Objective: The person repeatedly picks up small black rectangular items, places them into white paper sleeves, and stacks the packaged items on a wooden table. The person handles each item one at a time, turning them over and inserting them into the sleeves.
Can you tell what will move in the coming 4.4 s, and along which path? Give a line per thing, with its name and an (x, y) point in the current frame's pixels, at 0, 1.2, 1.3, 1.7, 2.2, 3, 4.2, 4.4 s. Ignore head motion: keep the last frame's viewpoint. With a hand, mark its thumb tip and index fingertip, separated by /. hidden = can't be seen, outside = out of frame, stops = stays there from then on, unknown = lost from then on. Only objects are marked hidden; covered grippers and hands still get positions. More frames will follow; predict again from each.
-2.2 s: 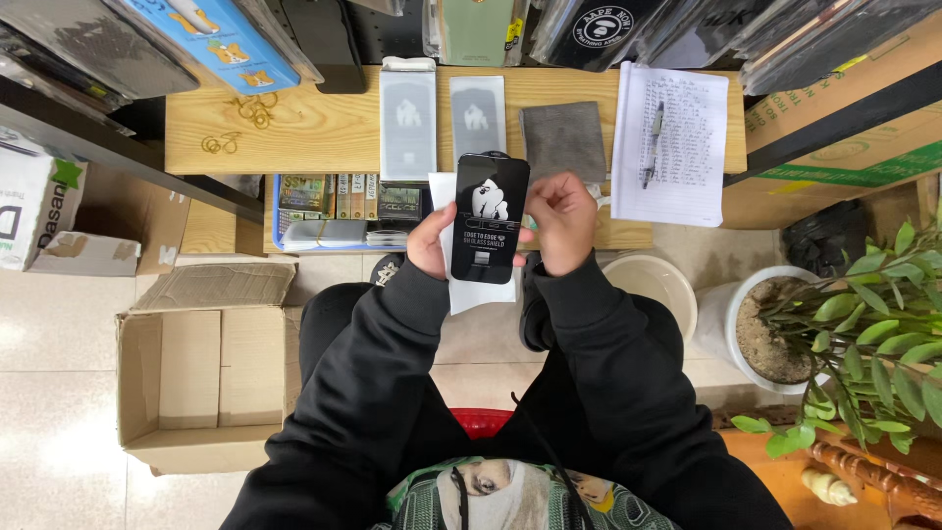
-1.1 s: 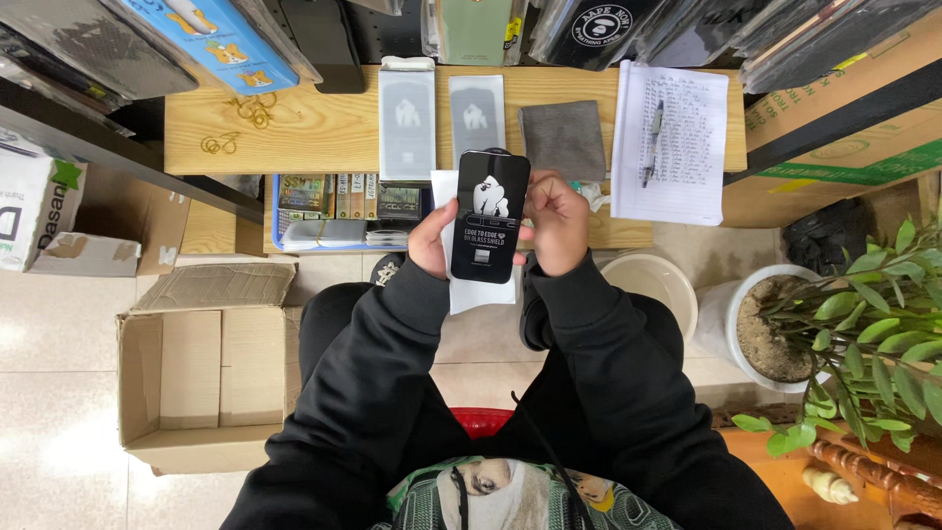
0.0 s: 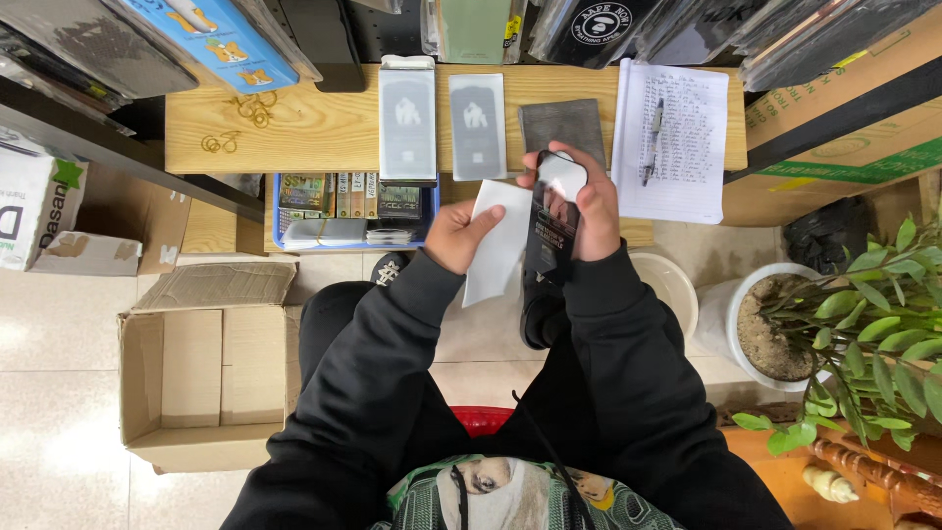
black screen protector with gorilla logo: (555, 218) (532, 209) (517, 226) (502, 245) (493, 241) (478, 209) (495, 249) (485, 240)
white paper sleeve: (497, 241) (513, 265) (509, 255) (502, 243) (493, 235) (478, 198) (495, 243) (485, 234)
left hand: (505, 210)/(501, 229) (530, 256)/(519, 255) (523, 242)/(514, 239) (518, 229)/(509, 229) (508, 210)/(499, 208) (458, 185)/(458, 203) (479, 196)/(480, 216) (460, 185)/(469, 202)
right hand: (591, 198)/(555, 153) (578, 165)/(544, 130) (567, 182)/(536, 162) (529, 214)/(512, 200) (510, 211)/(515, 173) (468, 231)/(478, 239) (533, 181)/(534, 205) (513, 193)/(519, 208)

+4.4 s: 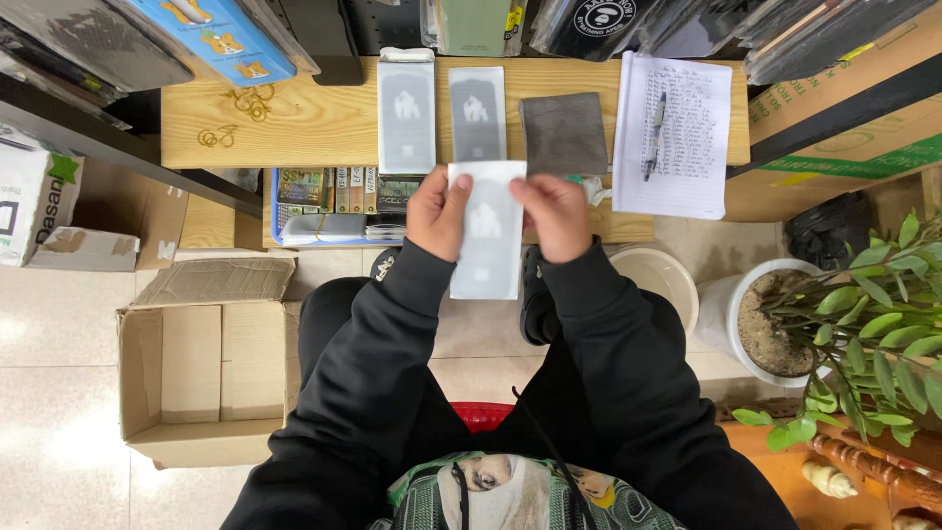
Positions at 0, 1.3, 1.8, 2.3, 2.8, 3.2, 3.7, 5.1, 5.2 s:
black screen protector with gorilla logo: (486, 236) (401, 116) (404, 116) (410, 115) stops
white paper sleeve: (486, 230) (401, 113) (404, 115) (410, 113) stops
black screen protector with gorilla logo: (477, 119) (477, 119) (477, 119) (477, 119) (477, 119) (485, 127) (523, 141) (500, 249) (501, 244)
white paper sleeve: (477, 116) (477, 116) (477, 116) (477, 116) (477, 116) (488, 124) (527, 143) (514, 312) (515, 318)
left hand: (460, 180)/(469, 197) (410, 141)/(391, 140) (406, 150)/(374, 142) (409, 145)/(372, 134) (499, 190)/(498, 205) (484, 175)/(483, 187) (510, 200)/(506, 203) (477, 204)/(499, 216) (482, 211)/(505, 224)
right hand: (513, 188)/(520, 203) (490, 211)/(488, 210) (485, 218)/(481, 216) (486, 220)/(482, 218) (510, 253)/(510, 236) (502, 239)/(510, 225) (525, 180)/(535, 180) (472, 268)/(474, 257) (477, 267)/(479, 254)

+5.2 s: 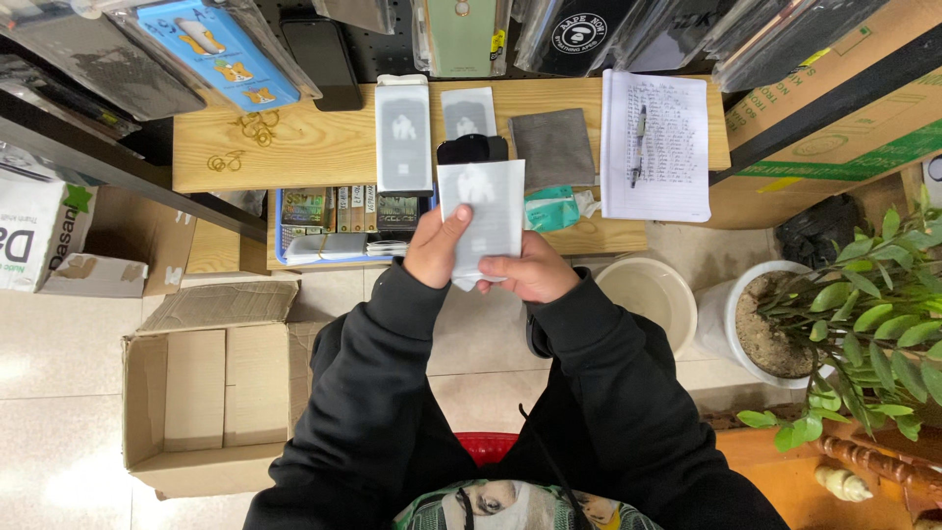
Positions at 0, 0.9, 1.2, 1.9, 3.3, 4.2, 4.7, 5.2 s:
black screen protector with gorilla logo: (478, 197) (472, 166) (546, 221) (595, 193) (487, 252) (441, 222) (487, 256) (435, 217)
white paper sleeve: (481, 222) (479, 244) (535, 300) (532, 312) (471, 273) (440, 250) (472, 277) (427, 246)
left hand: (475, 213)/(497, 226) (458, 208)/(492, 221) (543, 274)/(562, 270) (532, 271)/(574, 279) (459, 211)/(510, 209) (402, 186)/(454, 160) (468, 214)/(515, 213) (394, 180)/(441, 155)
right hand: (473, 271)/(474, 259) (533, 214)/(519, 226) (597, 195)/(530, 173) (675, 163)/(623, 131) (514, 248)/(500, 189) (458, 328)/(428, 280) (522, 242)/(513, 185) (448, 341)/(419, 291)

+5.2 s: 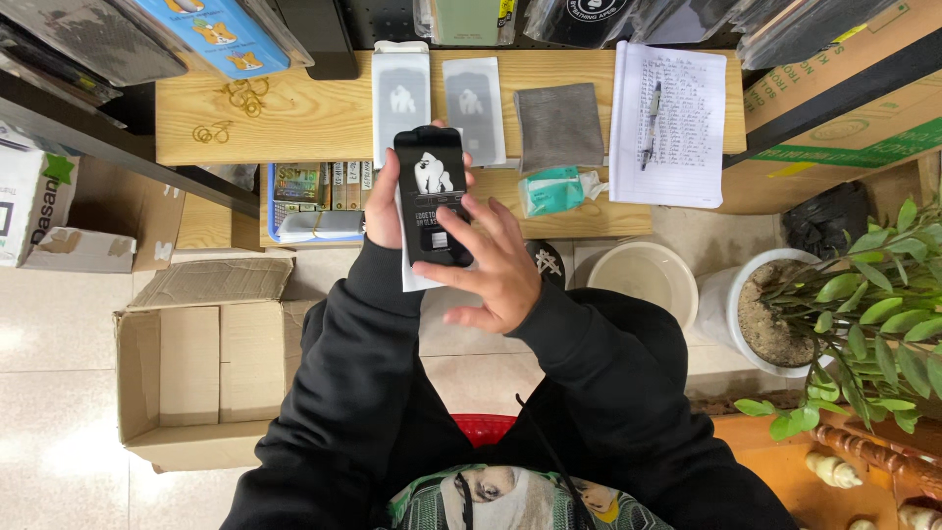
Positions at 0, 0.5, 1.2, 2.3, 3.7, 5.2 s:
black screen protector with gorilla logo: (434, 199) (487, 239) (442, 202) (492, 249) (491, 247) (442, 196)
white paper sleeve: (425, 230) (470, 262) (441, 230) (473, 268) (474, 266) (445, 225)
left hand: (391, 157)/(441, 131) (466, 185)/(511, 186) (404, 161)/(452, 130) (478, 201)/(526, 196) (486, 198)/(521, 193) (398, 159)/(431, 131)
right hand: (446, 330)/(417, 278) (515, 234)/(493, 181) (472, 246)/(481, 242) (517, 241)/(501, 180) (496, 248)/(487, 178) (502, 265)/(474, 207)

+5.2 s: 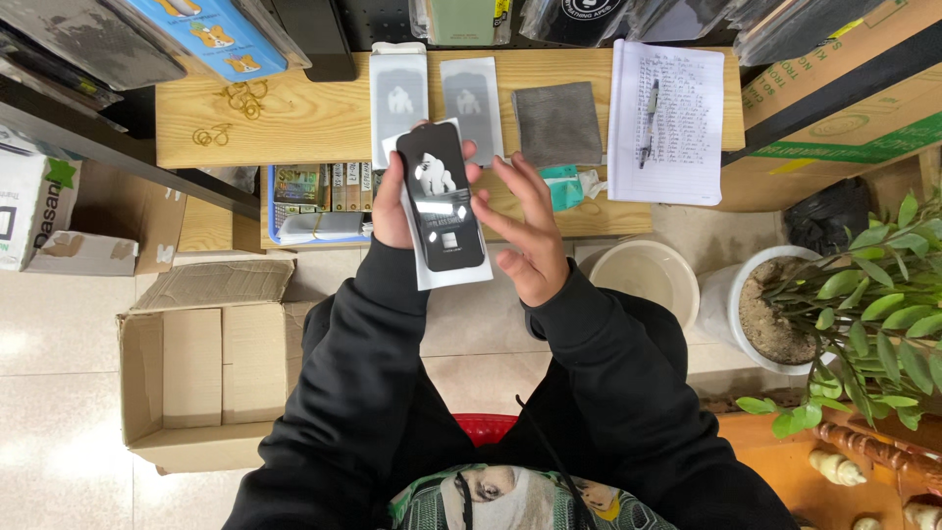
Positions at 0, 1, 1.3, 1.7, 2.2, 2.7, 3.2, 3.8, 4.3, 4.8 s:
black screen protector with gorilla logo: (440, 196) (435, 187) (418, 187) (430, 190) (442, 197) (449, 200) (481, 236) (504, 236) (533, 235) (531, 240)
white paper sleeve: (443, 225) (439, 230) (429, 228) (437, 228) (446, 232) (446, 232) (470, 245) (483, 236) (466, 229) (467, 238)
left hand: (396, 160)/(428, 132) (380, 159)/(407, 124) (360, 156)/(392, 122) (374, 159)/(409, 130) (393, 163)/(422, 133) (415, 161)/(430, 133) (476, 191)/(496, 154) (530, 243)/(497, 156) (492, 203)/(468, 153) (491, 210)/(502, 168)
right hand: (499, 264)/(471, 207) (475, 312)/(447, 263) (507, 294)/(483, 241) (487, 310)/(463, 257) (472, 322)/(448, 272) (472, 325)/(444, 278) (509, 261)/(484, 215) (515, 216)/(520, 165) (582, 185)/(538, 155) (582, 196)/(529, 167)

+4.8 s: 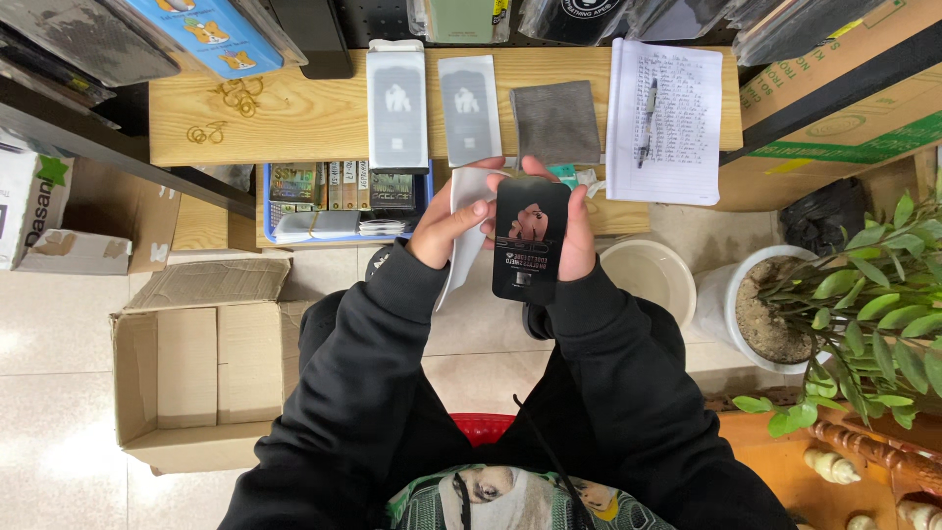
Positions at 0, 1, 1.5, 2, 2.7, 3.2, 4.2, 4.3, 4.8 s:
black screen protector with gorilla logo: (530, 240) (519, 236) (517, 236) (523, 234) (520, 236) (521, 236) (522, 242) (525, 240) (516, 204)
white paper sleeve: (465, 237) (469, 241) (470, 242) (471, 241) (469, 241) (468, 242) (467, 243) (466, 238) (497, 226)
left hand: (490, 209)/(500, 167) (486, 196)/(498, 188) (485, 200)/(498, 197) (486, 197)/(494, 200) (488, 193)/(494, 203) (486, 195)/(498, 190) (483, 212)/(498, 205) (488, 212)/(501, 181) (527, 232)/(511, 173)
right hand: (581, 195)/(528, 166) (568, 195)/(520, 166) (564, 202)/(521, 167) (575, 187)/(527, 159) (567, 183)/(529, 167) (571, 184)/(527, 164) (573, 198)/(526, 171) (575, 200)/(531, 168) (539, 198)/(548, 153)

